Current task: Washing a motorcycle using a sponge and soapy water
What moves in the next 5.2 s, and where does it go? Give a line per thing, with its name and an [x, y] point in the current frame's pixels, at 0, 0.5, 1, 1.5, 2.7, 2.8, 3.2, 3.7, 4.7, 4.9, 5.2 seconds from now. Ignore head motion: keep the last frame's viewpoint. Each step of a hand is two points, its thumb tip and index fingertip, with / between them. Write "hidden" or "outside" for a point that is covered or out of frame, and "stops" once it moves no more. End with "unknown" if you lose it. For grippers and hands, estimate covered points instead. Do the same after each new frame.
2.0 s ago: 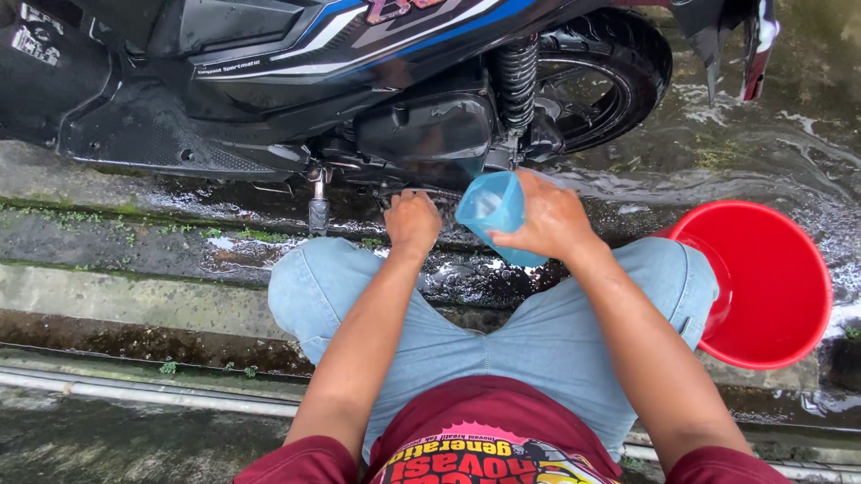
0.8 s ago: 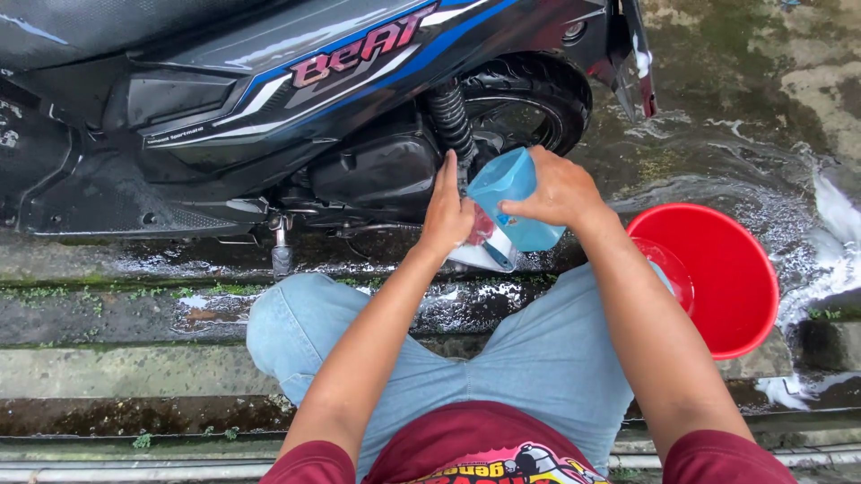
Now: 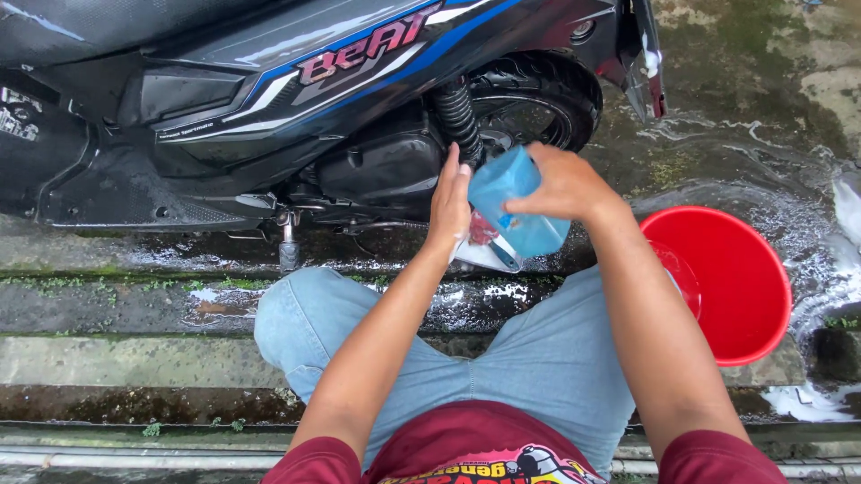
translucent blue plastic container: [517, 204] [524, 203] [536, 191] [517, 163] [544, 177] [530, 182] [518, 180] [536, 172] [563, 176] [540, 161] [538, 162]
left hand: [463, 171]/[455, 145] [451, 186]/[456, 163] [470, 187]/[476, 171] [470, 176]/[478, 164] [468, 200]/[481, 193] [468, 196]/[479, 192] [482, 185]/[486, 184] [486, 184]/[488, 196] [488, 211]/[475, 197] [489, 219]/[481, 197] [485, 213]/[479, 184]
right hand: [497, 206]/[524, 156] [511, 215]/[538, 164] [524, 208]/[556, 158] [513, 200]/[529, 131] [535, 210]/[558, 149] [535, 216]/[538, 151] [530, 217]/[501, 170] [535, 208]/[544, 140] [554, 203]/[582, 137] [541, 199]/[554, 124] [534, 197]/[550, 126]

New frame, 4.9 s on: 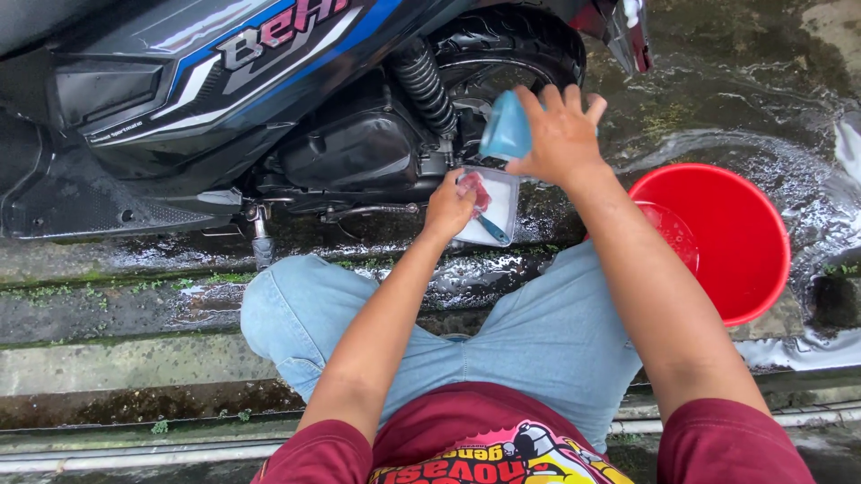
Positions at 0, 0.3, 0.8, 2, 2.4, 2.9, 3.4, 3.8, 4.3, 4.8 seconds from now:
translucent blue plastic container: [511, 129] [510, 131] [514, 132] [574, 106] [731, 204] [682, 256] [670, 239] [632, 227] stops
left hand: [468, 195]/[459, 172] [463, 189]/[455, 159] [464, 158]/[466, 149] [524, 153]/[534, 144] [637, 204]/[653, 191] [682, 251]/[688, 240] [674, 240]/[683, 233] [596, 185]/[610, 172] [490, 210]/[493, 200] [457, 227]/[448, 221]
right hand: [518, 169]/[525, 87] [512, 167]/[523, 89] [511, 151]/[528, 79] [571, 149]/[613, 73] [696, 224]/[801, 194] [691, 268]/[767, 259] [677, 263]/[729, 242] [640, 179]/[648, 142] [496, 194]/[504, 188] [491, 214]/[497, 203]

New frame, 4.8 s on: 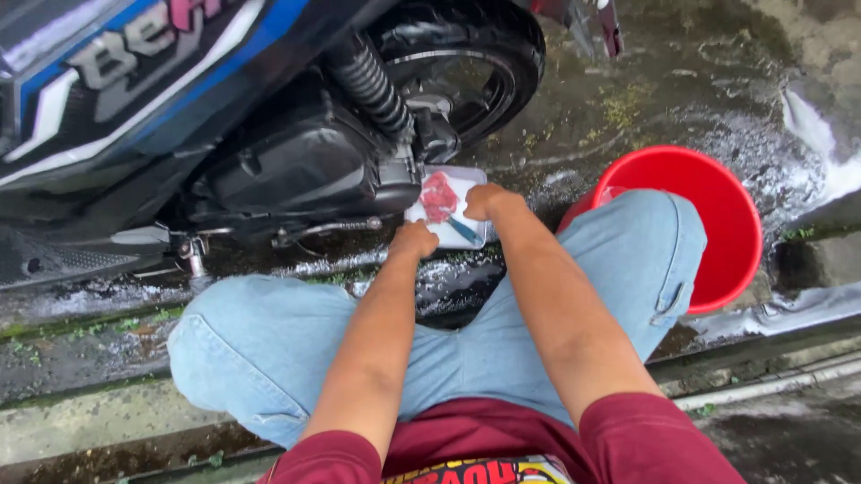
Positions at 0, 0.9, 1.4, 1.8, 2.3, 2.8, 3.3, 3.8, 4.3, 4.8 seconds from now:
scrub brush with teal handle: [464, 231] [454, 215] [457, 213] [445, 219] [440, 220] [461, 197] [458, 190] [463, 195] [467, 197] [482, 174]
left hand: [433, 235]/[423, 229] [434, 239]/[424, 227] [430, 229]/[422, 214] [430, 234]/[425, 219] [431, 235]/[426, 216] [432, 237]/[425, 220] [436, 237]/[425, 217] [450, 230]/[442, 214] [459, 229]/[456, 204] [459, 224]/[459, 198]
right hand: [468, 219]/[473, 205] [458, 232]/[459, 217] [463, 240]/[464, 230] [452, 237]/[449, 238] [454, 216]/[465, 216] [457, 192]/[473, 194] [458, 177]/[470, 181] [463, 186]/[473, 187] [466, 188]/[470, 190] [478, 185]/[478, 177]

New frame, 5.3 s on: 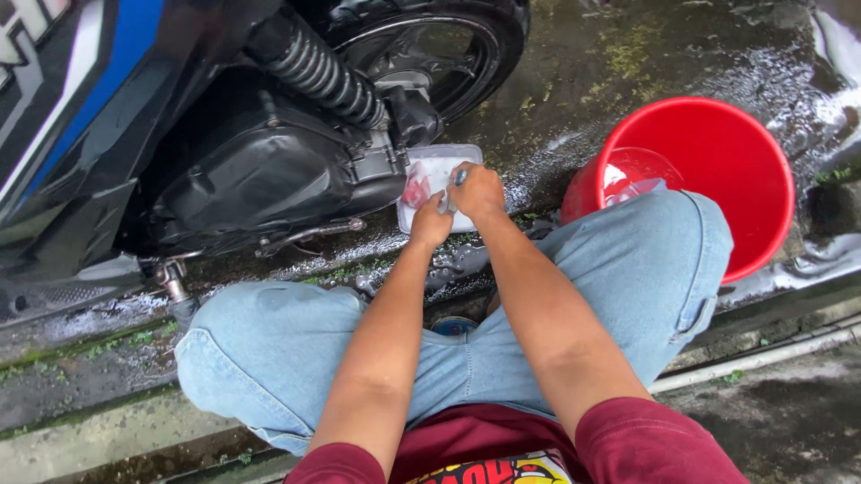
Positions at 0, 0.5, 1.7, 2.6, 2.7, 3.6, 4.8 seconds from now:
pink sponge: [416, 188] [416, 188] [407, 173] [381, 177] [379, 177] [378, 199] [359, 245]
scrub brush with teal handle: [453, 188] [453, 194] [477, 198] [455, 223] stops
left hand: [450, 213]/[444, 194] [432, 212]/[420, 194] [439, 212]/[433, 191] [413, 214]/[406, 195] [414, 212]/[404, 195] [430, 218]/[428, 201] [431, 221]/[427, 188]
right hand: [453, 186]/[453, 178] [456, 197]/[455, 189] [464, 190]/[463, 186] [409, 201]/[423, 193] [410, 197]/[432, 180] [436, 197]/[449, 178] [438, 185]/[463, 161]

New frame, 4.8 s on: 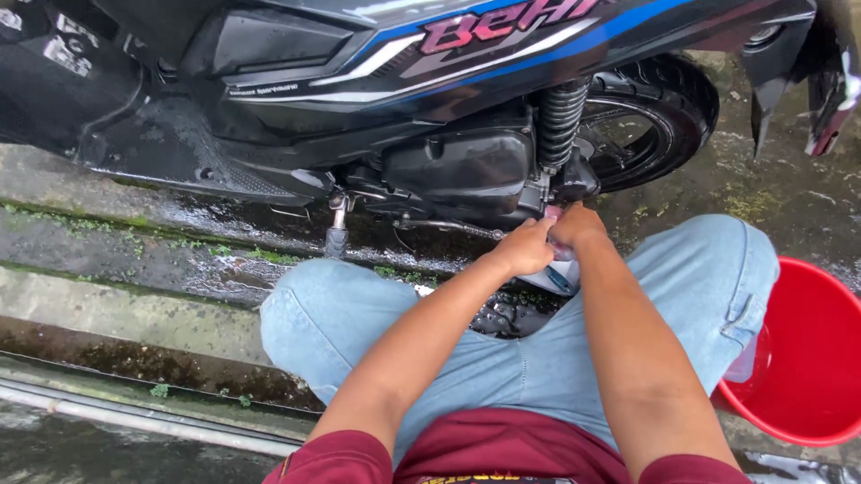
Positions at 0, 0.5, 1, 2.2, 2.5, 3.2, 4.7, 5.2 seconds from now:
pink sponge: [553, 222] [570, 210] [544, 162] [461, 162] [464, 153] [497, 154] [478, 167] [435, 162]
left hand: [550, 246]/[553, 220] [544, 234]/[558, 205] [493, 185]/[507, 173] [456, 155]/[450, 119] [486, 166]/[473, 120] [501, 174]/[501, 141] [485, 184]/[478, 150] [463, 175]/[433, 148]
right hand: [551, 225]/[577, 216] [571, 210]/[591, 208] [535, 164]/[562, 143] [454, 197]/[470, 151] [477, 192]/[500, 148] [510, 168]/[523, 127] [545, 163]/[540, 132] [546, 167]/[539, 136]

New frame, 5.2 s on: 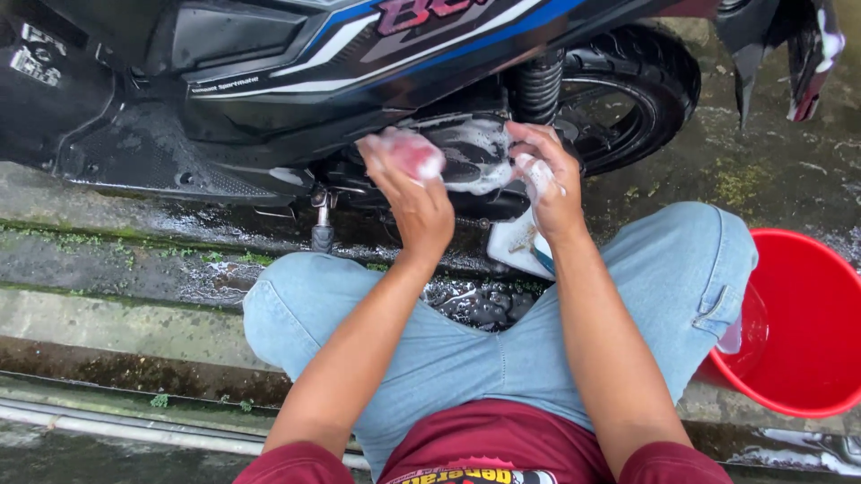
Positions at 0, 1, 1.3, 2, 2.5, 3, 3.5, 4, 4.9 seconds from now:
pink sponge: [410, 156] [420, 166] [462, 162] [402, 185] [468, 190] [464, 181] [473, 189] [520, 170] [520, 165]
left hand: [439, 167]/[407, 142] [434, 174]/[383, 145] [463, 182]/[441, 141] [422, 198]/[386, 186] [463, 203]/[477, 174] [454, 201]/[470, 165] [464, 204]/[481, 175] [493, 200]/[493, 165] [466, 182]/[481, 170]
right hand: [518, 153]/[510, 124] [502, 154]/[511, 124] [503, 150]/[510, 120] [504, 150]/[510, 121] [507, 149]/[511, 121] [513, 151]/[510, 129] [523, 160]/[515, 164] [517, 166]/[533, 134] [526, 175]/[531, 149]

